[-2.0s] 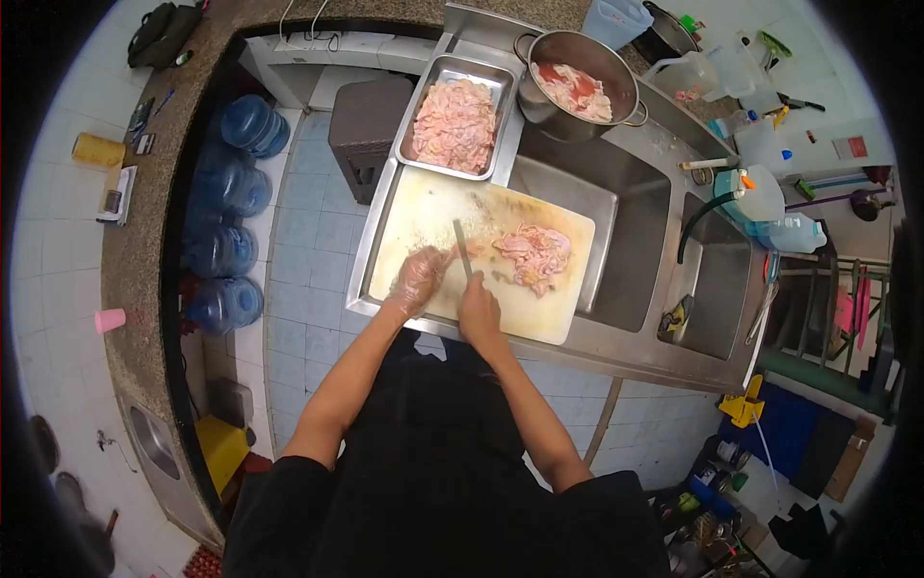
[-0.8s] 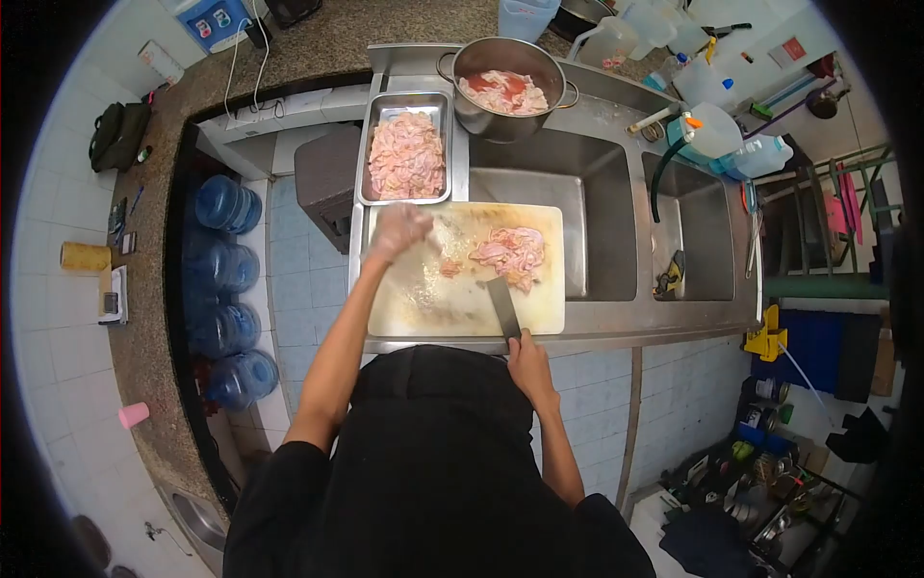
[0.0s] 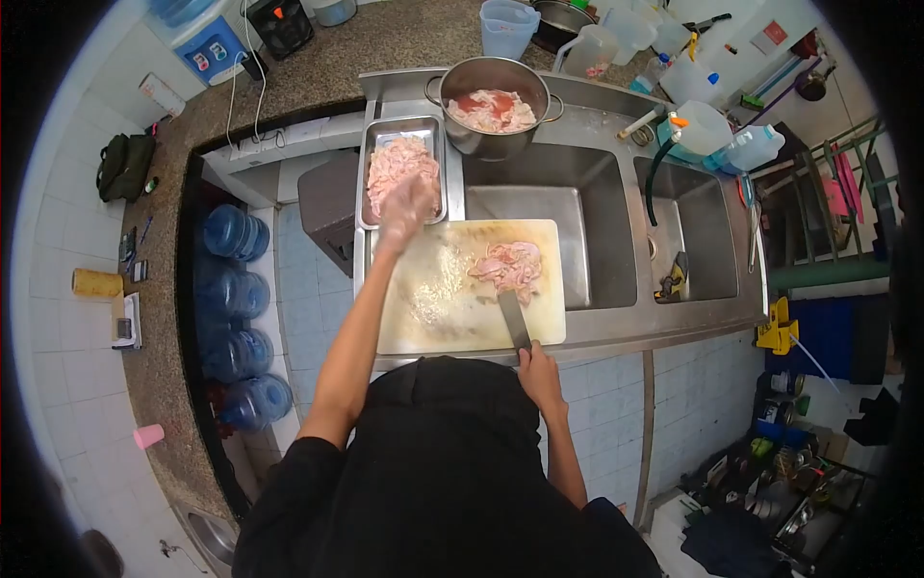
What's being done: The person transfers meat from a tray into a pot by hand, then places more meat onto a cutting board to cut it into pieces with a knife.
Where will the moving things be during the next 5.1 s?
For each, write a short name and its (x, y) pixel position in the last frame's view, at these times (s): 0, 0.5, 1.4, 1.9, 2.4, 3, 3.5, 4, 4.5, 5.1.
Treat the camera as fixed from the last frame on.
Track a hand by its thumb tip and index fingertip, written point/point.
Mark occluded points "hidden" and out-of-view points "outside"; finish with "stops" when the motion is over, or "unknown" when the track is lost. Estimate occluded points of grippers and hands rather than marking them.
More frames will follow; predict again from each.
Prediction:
cleaver knife: (515, 321) (524, 324) (468, 300) (474, 293) (475, 297) (477, 298) (458, 302) (464, 297) (437, 317) (396, 280)
raw meat piece: hidden (491, 269) (435, 288) (427, 291) (430, 285) (435, 293) (432, 296) (434, 290) (427, 289) (431, 282)
left hand: (433, 186)/(427, 176) (482, 263)/(474, 270) (424, 286)/(416, 285) (400, 289)/(392, 299) (420, 265)/(411, 262) (414, 295)/(410, 305) (404, 306)/(395, 306) (422, 276)/(418, 279) (412, 310)/(408, 317) (409, 312)/(406, 319)
right hand: (523, 347)/(530, 345) (531, 350)/(538, 350) (479, 324)/(486, 322) (485, 317)/(492, 317) (485, 321)/(493, 319) (485, 325)/(492, 324) (472, 328)/(479, 329) (469, 325)/(476, 327) (456, 336)/(463, 337) (415, 300)/(422, 293)

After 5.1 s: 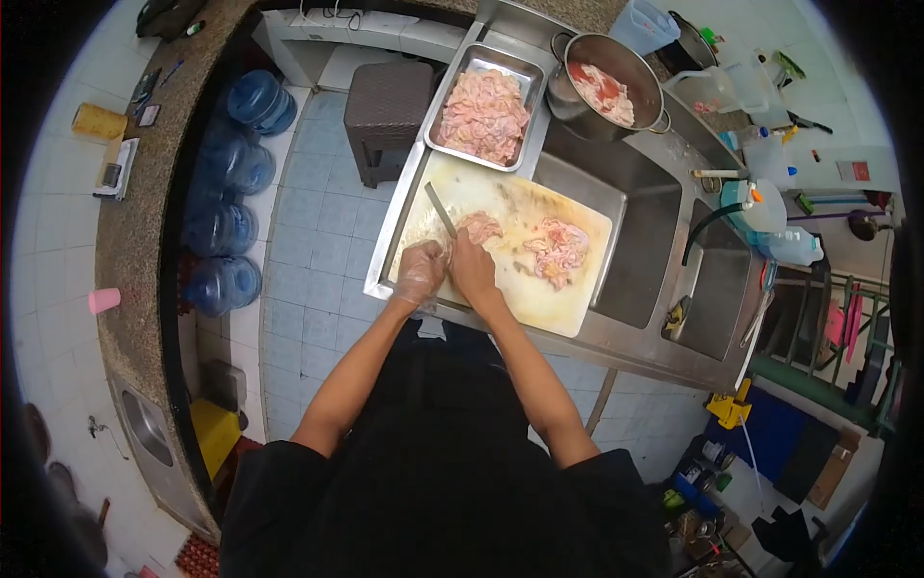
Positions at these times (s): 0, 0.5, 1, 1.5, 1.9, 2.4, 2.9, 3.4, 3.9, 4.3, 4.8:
cleaver knife: (442, 212) (480, 280) (504, 276) (482, 259) (463, 256) (469, 262) (483, 287) (484, 264) (505, 259) stops
left hand: (444, 251)/(439, 257) (424, 239)/(413, 246) (461, 198)/(446, 180) (450, 226)/(435, 228) (447, 242)/(438, 244) (423, 233)/(418, 239) (455, 190)/(448, 171) (456, 231)/(447, 231) (436, 235)/(429, 236) (471, 225)/(466, 217) (456, 227)/(445, 226)
right hand: (455, 241)/(462, 236) (492, 305)/(498, 303) (508, 304)/(514, 306) (488, 286)/(493, 288) (473, 286)/(479, 287) (479, 291)/(485, 284) (493, 313)/(500, 313) (491, 293)/(497, 293) (506, 287)/(512, 289) stops

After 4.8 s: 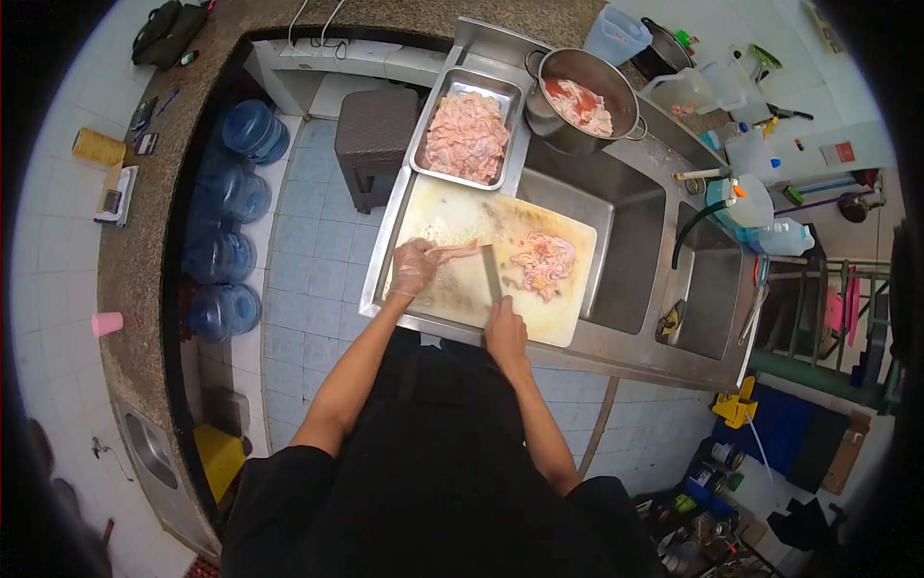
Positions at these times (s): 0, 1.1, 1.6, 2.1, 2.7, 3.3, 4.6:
cleaver knife: (492, 275) (479, 304) (524, 305) (541, 320) (480, 279) (508, 273) (463, 270)
raw meat piece: (455, 253) (463, 250) (478, 143) hidden hidden hidden hidden
raw meat piece: hidden hidden hidden (532, 260) (454, 272) (476, 257) (460, 265)
left hand: (444, 246)/(433, 246) (453, 239)/(445, 243) (480, 145)/(471, 143) (535, 260)/(528, 254) (443, 266)/(434, 269) (468, 258)/(458, 252) (428, 259)/(418, 270)
right hand: (493, 302)/(498, 305) (491, 329)/(496, 328) (527, 333)/(532, 335) (541, 346)/(543, 348) (492, 306)/(499, 306) (508, 299)/(515, 301) (472, 295)/(480, 294)

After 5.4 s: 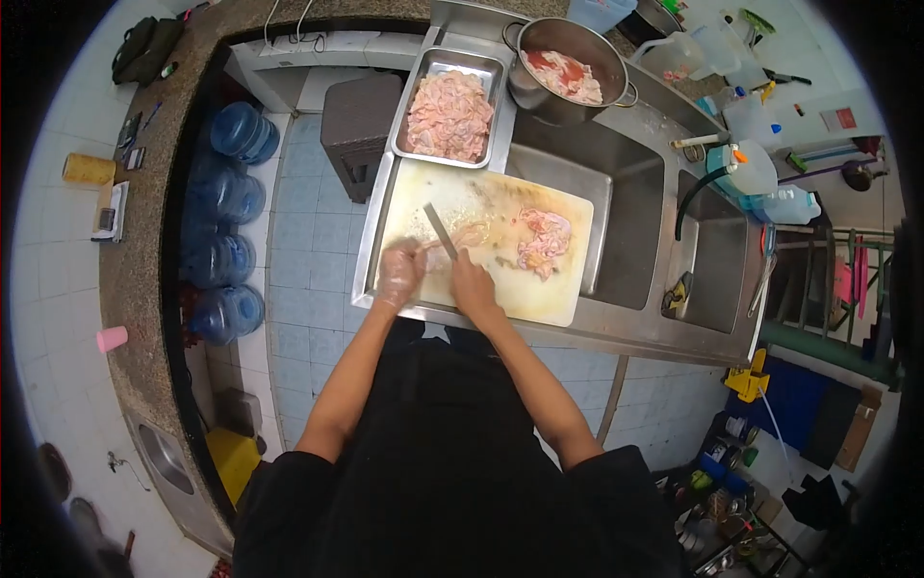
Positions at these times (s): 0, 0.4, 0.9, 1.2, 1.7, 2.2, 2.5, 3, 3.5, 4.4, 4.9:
cleaver knife: (442, 233) (471, 283) (497, 276) (505, 272) (532, 282) (551, 305) (544, 287) (450, 257) (456, 269) (494, 274) (484, 247)
raw meat piece: hidden hidden hidden hidden hidden (540, 219) (501, 225) (460, 232) (460, 232) (474, 232) (450, 237)
left hand: (421, 245)/(418, 253) (411, 225)/(404, 224) (450, 236)/(448, 236) (457, 226)/(451, 222) (490, 168)/(488, 159) (547, 204)/(535, 211) (508, 205)/(500, 221) (431, 253)/(423, 258) (398, 241)/(396, 250) (476, 231)/(457, 231) (429, 233)/(424, 232)
right hand: (455, 262)/(461, 256) (485, 308)/(492, 306) (506, 303)/(513, 306) (512, 299)/(518, 302) (534, 309)/(537, 313) (547, 331)/(548, 334) (543, 315)/(545, 319) (465, 283)/(471, 284) (473, 297)/(478, 288) (500, 302)/(507, 302) (490, 275)/(498, 276)

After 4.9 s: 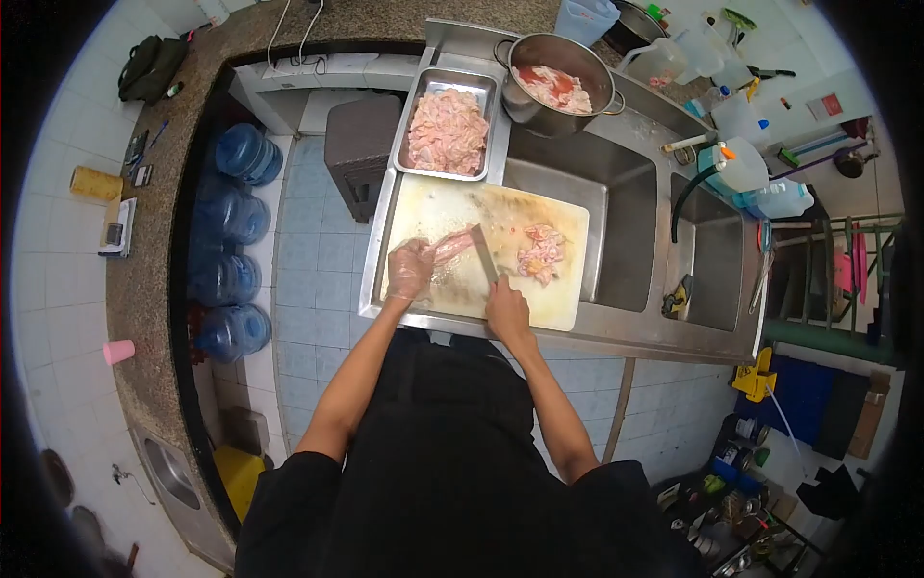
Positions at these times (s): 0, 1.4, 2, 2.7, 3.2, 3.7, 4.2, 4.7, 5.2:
cleaver knife: (485, 256) (478, 293) (462, 250) (489, 259) (472, 252) (414, 213) (476, 291) (517, 287) (544, 317)
raw meat piece: (452, 247) (440, 244) (450, 234) (457, 236) (441, 245) (450, 232) (446, 239) (450, 140) hidden
left hand: (432, 244)/(427, 244) (415, 246)/(402, 250) (402, 257)/(400, 262) (457, 225)/(441, 223) (430, 247)/(420, 242) (431, 260)/(426, 263) (448, 231)/(431, 238) (461, 135)/(453, 136) (547, 233)/(542, 228)
right hand: (492, 282)/(500, 283) (490, 317)/(499, 315) (473, 274)/(481, 275) (496, 285)/(504, 288) (483, 278)/(490, 280) (432, 237)/(435, 229) (492, 314)/(499, 313) (523, 315)/(529, 318) (545, 344)/(548, 348)

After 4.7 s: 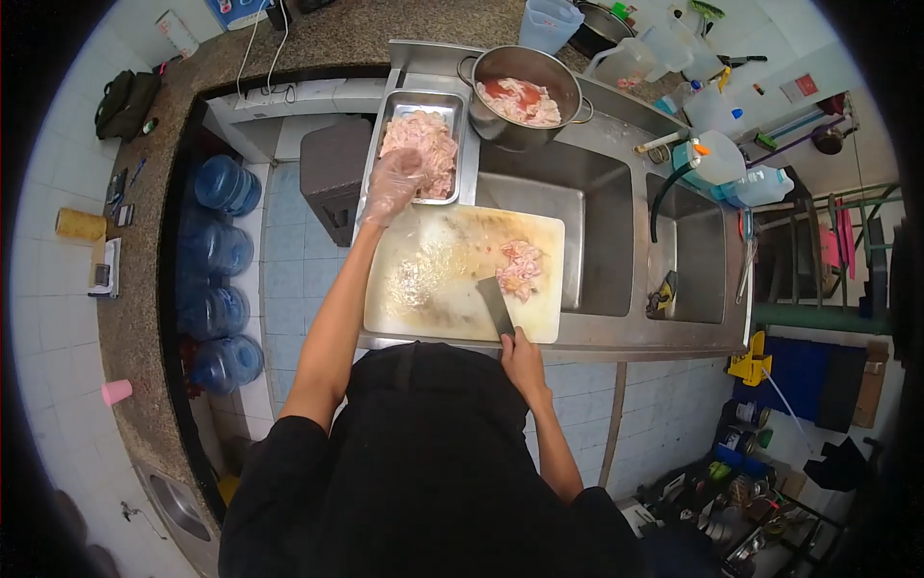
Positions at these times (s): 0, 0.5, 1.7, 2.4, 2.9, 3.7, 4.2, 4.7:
cleaver knife: (497, 306) (526, 333) (401, 242) (486, 299) (498, 300) (425, 285) (440, 300) (458, 302)
raw meat piece: hidden (519, 266) (454, 272) (440, 280) (447, 271) (427, 265) stops
left hand: (428, 162)/(421, 163) (523, 249)/(517, 244) (418, 289)/(413, 296) (399, 249)/(401, 236) (429, 266)/(427, 268) (407, 280)/(403, 289) (370, 276)/(372, 280) (411, 195)/(411, 190)
right hand: (504, 333)/(511, 335) (529, 359)/(532, 363) (422, 273)/(424, 265) (492, 323)/(498, 327) (501, 327)/(507, 328) (438, 310)/(446, 309) (452, 321)/(458, 315) (472, 326)/(479, 325)

